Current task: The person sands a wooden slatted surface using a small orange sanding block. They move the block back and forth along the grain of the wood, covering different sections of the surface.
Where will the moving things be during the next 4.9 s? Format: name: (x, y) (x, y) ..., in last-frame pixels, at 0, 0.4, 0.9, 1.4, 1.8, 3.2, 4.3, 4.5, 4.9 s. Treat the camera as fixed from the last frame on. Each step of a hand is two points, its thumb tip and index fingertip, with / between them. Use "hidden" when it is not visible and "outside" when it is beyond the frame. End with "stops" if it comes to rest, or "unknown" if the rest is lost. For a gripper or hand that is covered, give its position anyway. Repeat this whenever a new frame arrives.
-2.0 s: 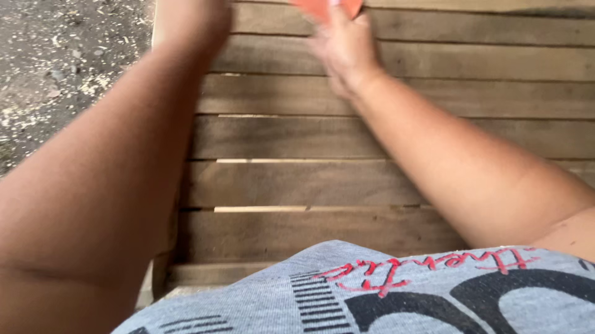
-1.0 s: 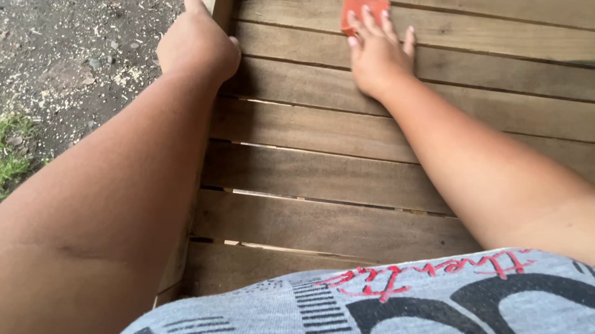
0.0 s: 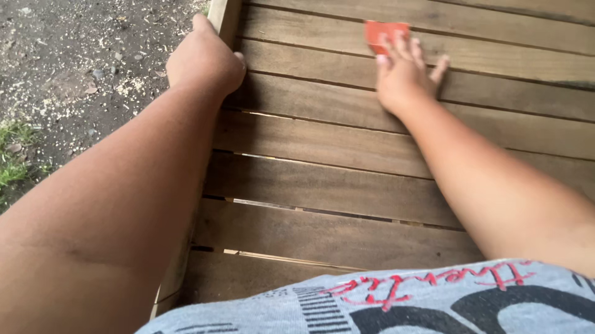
orange sanding block: (387, 39) (277, 27) (277, 34) (263, 53) (260, 46) hidden (260, 39) (257, 29) (261, 38)
left hand: (237, 56)/(203, 31) (237, 54)/(200, 25) (234, 56)/(210, 34) (235, 64)/(214, 61) (231, 91)/(196, 65) (226, 94)/(196, 66) (224, 94)/(187, 56) (225, 93)/(195, 65) (224, 96)/(193, 67)
right hand: (377, 58)/(378, 35) (278, 52)/(274, 24) (276, 61)/(272, 32) (269, 82)/(259, 51) (267, 70)/(253, 36) unknown

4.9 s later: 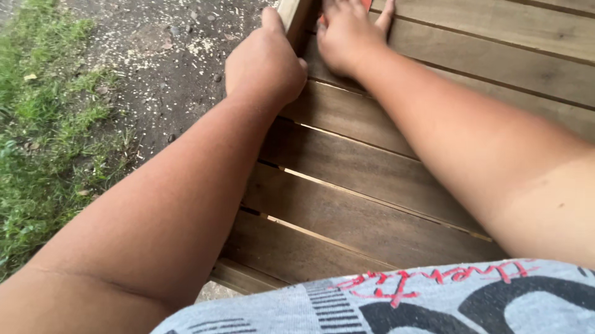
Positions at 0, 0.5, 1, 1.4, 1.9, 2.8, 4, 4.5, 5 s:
orange sanding block: (344, 7) (346, 21) (351, 17) outside outside (346, 54) (561, 44) (497, 48) (393, 14)
left hand: (296, 65)/(271, 31) (301, 66)/(270, 28) (299, 66)/(271, 33) (298, 65)/(271, 32) (299, 66)/(270, 31) (296, 34)/outside (301, 19)/(281, 7) (300, 18)/(282, 6) (293, 16)/(283, 2)
right hand: (323, 24)/outside (325, 33)/(328, 12) (329, 38)/(334, 1) (322, 10)/outside (328, 6)/outside (327, 78)/(325, 34) (526, 41)/(560, 9) (465, 58)/(481, 33) (369, 27)/outside

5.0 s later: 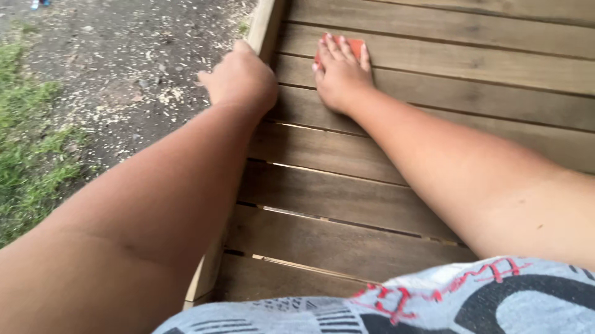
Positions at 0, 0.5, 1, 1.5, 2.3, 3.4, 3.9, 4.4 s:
orange sanding block: (339, 55) (443, 58) (361, 57) (382, 54) (439, 63) (418, 57) (446, 112) (462, 99)
left hand: (251, 67)/(241, 56) (249, 67)/(238, 54) (253, 63)/(242, 53) (248, 65)/(239, 52) (248, 67)/(239, 54) (249, 63)/(235, 51) (250, 97)/(210, 56) (318, 137)/(284, 107)
right hand: (321, 67)/(325, 41) (409, 61)/(431, 42) (338, 72)/(346, 43) (352, 61)/(371, 34) (404, 66)/(439, 44) (390, 69)/(405, 41) (421, 128)/(427, 98) (438, 119)/(446, 87)

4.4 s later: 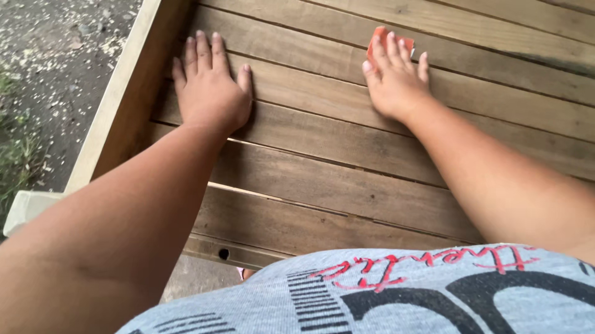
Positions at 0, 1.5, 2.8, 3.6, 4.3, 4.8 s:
orange sanding block: (390, 48) (385, 45) (363, 8) (336, 33) (324, 51) (304, 28)
right hand: (368, 66)/(379, 37) (362, 59)/(366, 29) (341, 20)/outside (315, 56)/(316, 24) (300, 71)/(307, 36) (276, 52)/(283, 14)

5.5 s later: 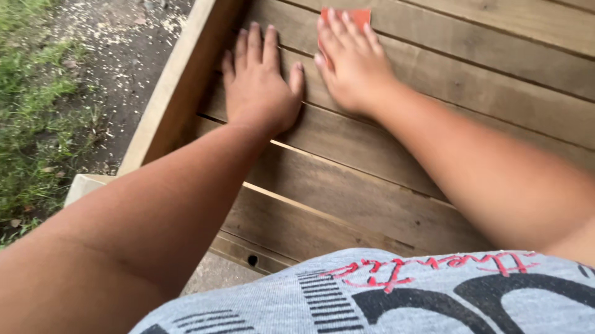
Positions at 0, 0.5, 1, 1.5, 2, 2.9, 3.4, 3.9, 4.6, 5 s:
orange sanding block: (344, 32) outside (314, 27) (320, 37) outside (283, 54) (280, 3) (278, 23) (293, 15) (334, 66)
left hand: (299, 67)/(267, 26) (298, 64)/(266, 23) (299, 65)/(266, 24) (287, 66)/(267, 28) (212, 65)/(185, 47) (203, 51)/(199, 51) (195, 48)/(188, 37) (209, 52)/(200, 55) (209, 51)/(196, 50) (206, 49)/(187, 42)
right hand: (320, 61)/(324, 20) (289, 3)/(298, 1) (298, 43)/(300, 14) (301, 65)/(299, 24) (274, 9)/outside (266, 87)/(265, 42) (255, 30)/outside (257, 47)/(262, 14) (281, 35)/(287, 15) (314, 94)/(316, 50)

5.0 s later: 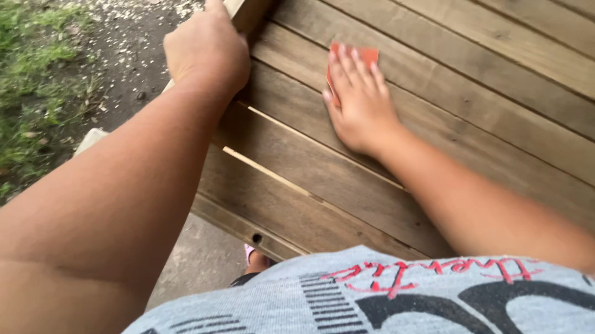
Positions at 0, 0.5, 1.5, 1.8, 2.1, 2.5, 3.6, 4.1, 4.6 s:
orange sanding block: (352, 70) (352, 21) (360, 87) (359, 61) (352, 69) (343, 79) (413, 63) (448, 86) (442, 113)
left hand: (234, 32)/(216, 22) (237, 32)/(216, 18) (234, 33)/(227, 14) (233, 23)/(224, 2) (240, 32)/(235, 12) (237, 26)/(234, 27) unknown
right hand: (329, 93)/(337, 52) (322, 38)/outside (328, 107)/(347, 66) (329, 83)/(346, 42) (317, 11)/(332, 17) (325, 105)/(327, 65) (385, 78)/(399, 53) (416, 98)/(436, 64) (410, 127)/(430, 92)

